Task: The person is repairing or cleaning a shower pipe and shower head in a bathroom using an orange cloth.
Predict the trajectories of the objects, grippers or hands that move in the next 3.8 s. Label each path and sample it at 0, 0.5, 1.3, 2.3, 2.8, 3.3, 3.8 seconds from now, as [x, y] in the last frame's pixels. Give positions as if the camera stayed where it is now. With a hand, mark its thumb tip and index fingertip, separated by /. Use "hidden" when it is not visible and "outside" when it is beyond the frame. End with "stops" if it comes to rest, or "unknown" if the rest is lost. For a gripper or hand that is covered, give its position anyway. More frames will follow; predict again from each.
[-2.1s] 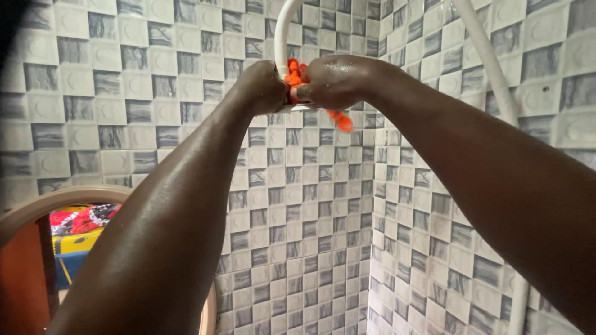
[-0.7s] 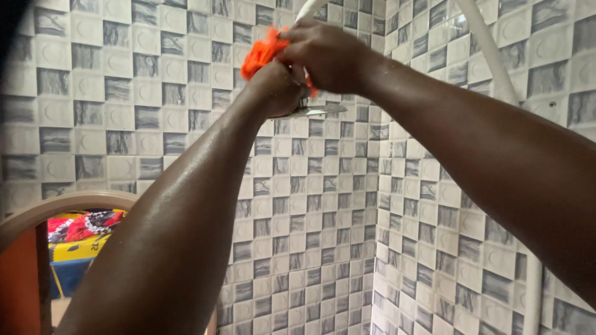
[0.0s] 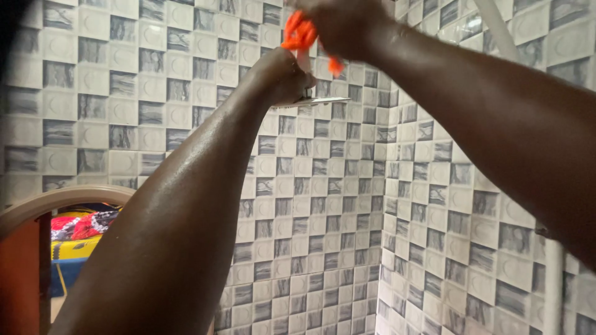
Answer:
orange cloth: [301, 33] [315, 63] [333, 43] [340, 75] [308, 46] [318, 43] [334, 88]
square metal shower head: [308, 102] [311, 103] [315, 107] [305, 102] [311, 106] [310, 101] [319, 113]
left hand: [312, 83]/[297, 83] [305, 86]/[306, 83] [303, 98]/[300, 96] [302, 83]/[296, 82] [298, 91]/[294, 93] [307, 89]/[305, 88] [323, 106]/[319, 94]
right hand: [300, 37]/[284, 28] [295, 40]/[296, 40] [302, 32]/[297, 24] [290, 45]/[289, 43] [297, 33]/[296, 28] [303, 51]/[298, 26] [333, 97]/[326, 93]

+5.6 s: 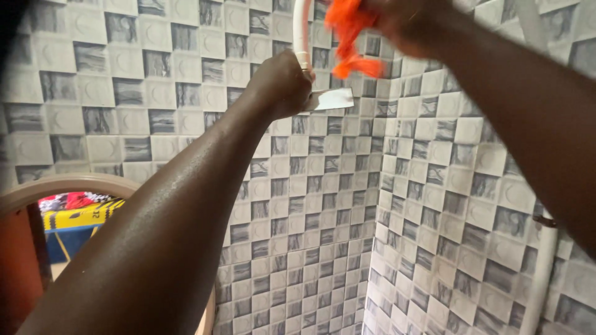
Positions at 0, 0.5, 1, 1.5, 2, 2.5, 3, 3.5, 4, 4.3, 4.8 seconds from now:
orange cloth: hidden [331, 94] [332, 99] [323, 103] [327, 98] [328, 106] [335, 117] [332, 99] [326, 104] [325, 101] [331, 100]
square metal shower head: [315, 102] [315, 113] [307, 113] [308, 116] [315, 115] [317, 122] [320, 126] [320, 117] [308, 118] stops
left hand: [316, 83]/[296, 79] [314, 103]/[299, 93] [306, 91]/[295, 88] [310, 90]/[299, 87] [312, 105]/[305, 98] [313, 97]/[303, 95] [315, 102]/[309, 98] [310, 106]/[302, 102] [309, 100]/[296, 100] [309, 95]/[299, 93] [307, 88]/[292, 93]

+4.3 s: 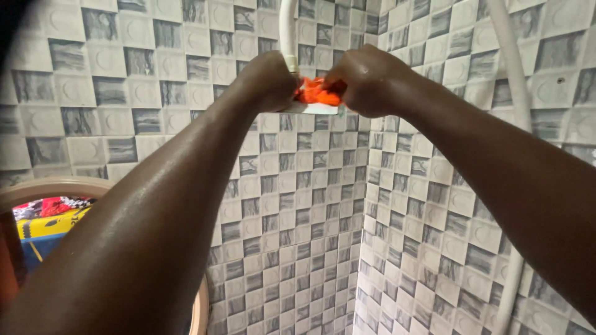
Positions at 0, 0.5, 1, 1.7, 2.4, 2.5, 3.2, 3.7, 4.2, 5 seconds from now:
orange cloth: [319, 92] [325, 90] [313, 90] [309, 88] [313, 77] [312, 78] [293, 59] [304, 69] [288, 69] [282, 72]
square metal shower head: [303, 108] [300, 106] [294, 103] [298, 102] [296, 89] [294, 90] [314, 73] [316, 87] [305, 88] [296, 87]
left hand: [301, 86]/[290, 85] [298, 79]/[282, 84] [293, 77]/[284, 78] [293, 74]/[273, 72] [281, 71]/[270, 77] [281, 71]/[269, 69] [295, 54]/[283, 36] [290, 70]/[282, 69] [279, 78]/[268, 74] [275, 79]/[261, 82]
right hand: [340, 92]/[326, 90] [346, 92]/[330, 88] [333, 88]/[316, 83] [334, 85]/[321, 81] [335, 79]/[321, 73] [335, 78]/[321, 72] [305, 12]/[303, 8] [311, 54]/[306, 30] [286, 35]/[286, 49] [287, 40]/[292, 53]

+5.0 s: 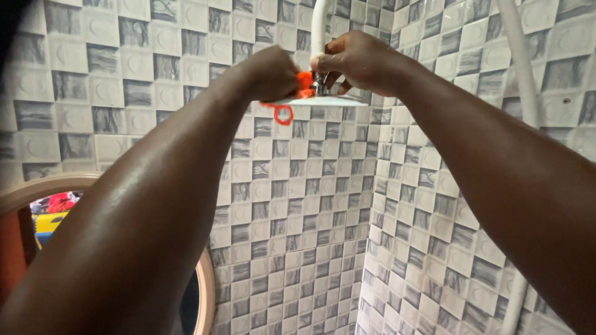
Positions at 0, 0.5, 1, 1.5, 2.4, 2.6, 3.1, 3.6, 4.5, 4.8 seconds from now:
orange cloth: [303, 87] [304, 93] [285, 107] [280, 69] [345, 37] [373, 24] [354, 109] [364, 116] [373, 88] [371, 90]
square metal shower head: [319, 101] [321, 105] [315, 111] [314, 83] [326, 74] [326, 74] [332, 104] [330, 104] [357, 84] [351, 85]
left hand: [295, 93]/[283, 95] [289, 95]/[287, 102] [279, 106]/[271, 106] [272, 67]/[275, 63] outside [339, 25]/outside [344, 93]/[307, 104] [335, 83]/[302, 95] [337, 80]/[340, 68] [331, 81]/[335, 75]
right hand: [313, 61]/[316, 72] [309, 66]/[314, 76] [307, 78]/[315, 84] [314, 37]/[328, 57] outside [372, 10]/[359, 13] [340, 91]/[337, 90] [353, 96]/[352, 93] [374, 86]/[386, 80] [371, 86]/[383, 82]

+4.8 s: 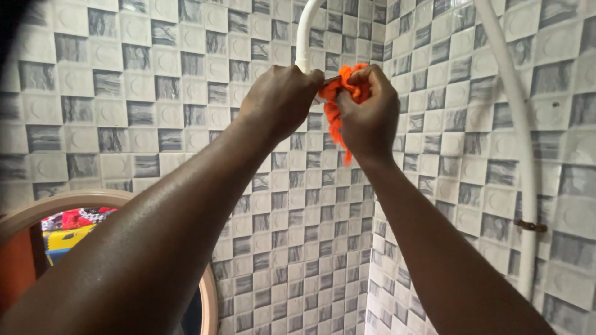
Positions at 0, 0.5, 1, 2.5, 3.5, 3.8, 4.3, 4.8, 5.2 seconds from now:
orange cloth: [342, 93] [337, 104] [312, 110] [288, 121] [294, 111] [287, 109] [277, 107] [301, 97] [281, 97]
square metal shower head: [319, 89] [318, 88] [311, 81] [292, 90] [295, 81] stops
left hand: [305, 87]/[310, 82] [299, 90]/[303, 76] [288, 82]/[295, 66] [270, 88]/[273, 93] [279, 83]/[280, 100] [275, 78]/[276, 103] [271, 84]/[269, 101] [250, 83]/[259, 94] [261, 86]/[262, 98]
right hand: [342, 90]/[352, 86] [342, 92]/[350, 88] [330, 90]/[330, 86] [298, 104]/[286, 93] [295, 103]/[280, 101] [292, 104]/[276, 99] [287, 89]/[275, 100] [299, 85]/[284, 89] [294, 83]/[281, 83]

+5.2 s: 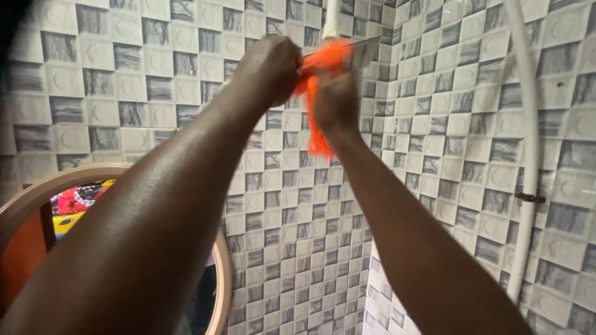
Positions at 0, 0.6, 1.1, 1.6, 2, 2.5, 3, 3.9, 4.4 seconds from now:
orange cloth: [321, 74] [369, 63] [343, 80] [354, 83] [345, 84] [323, 100] [329, 94] [316, 100] [344, 84]
left hand: [299, 63]/[298, 77] [295, 66]/[299, 70] [308, 59]/[310, 65] [309, 59]/[314, 65] [308, 63]/[315, 67] [307, 67]/[306, 69] [308, 60]/[315, 61] [311, 69]/[317, 68] [305, 61]/[319, 57]
right hand: [335, 60]/[321, 61] [382, 60]/[365, 50] [358, 82]/[347, 79] [357, 79]/[348, 72] [348, 72]/[341, 65] [322, 80]/[313, 78] [332, 85]/[323, 79] [318, 71]/[311, 77] [351, 75]/[341, 71]

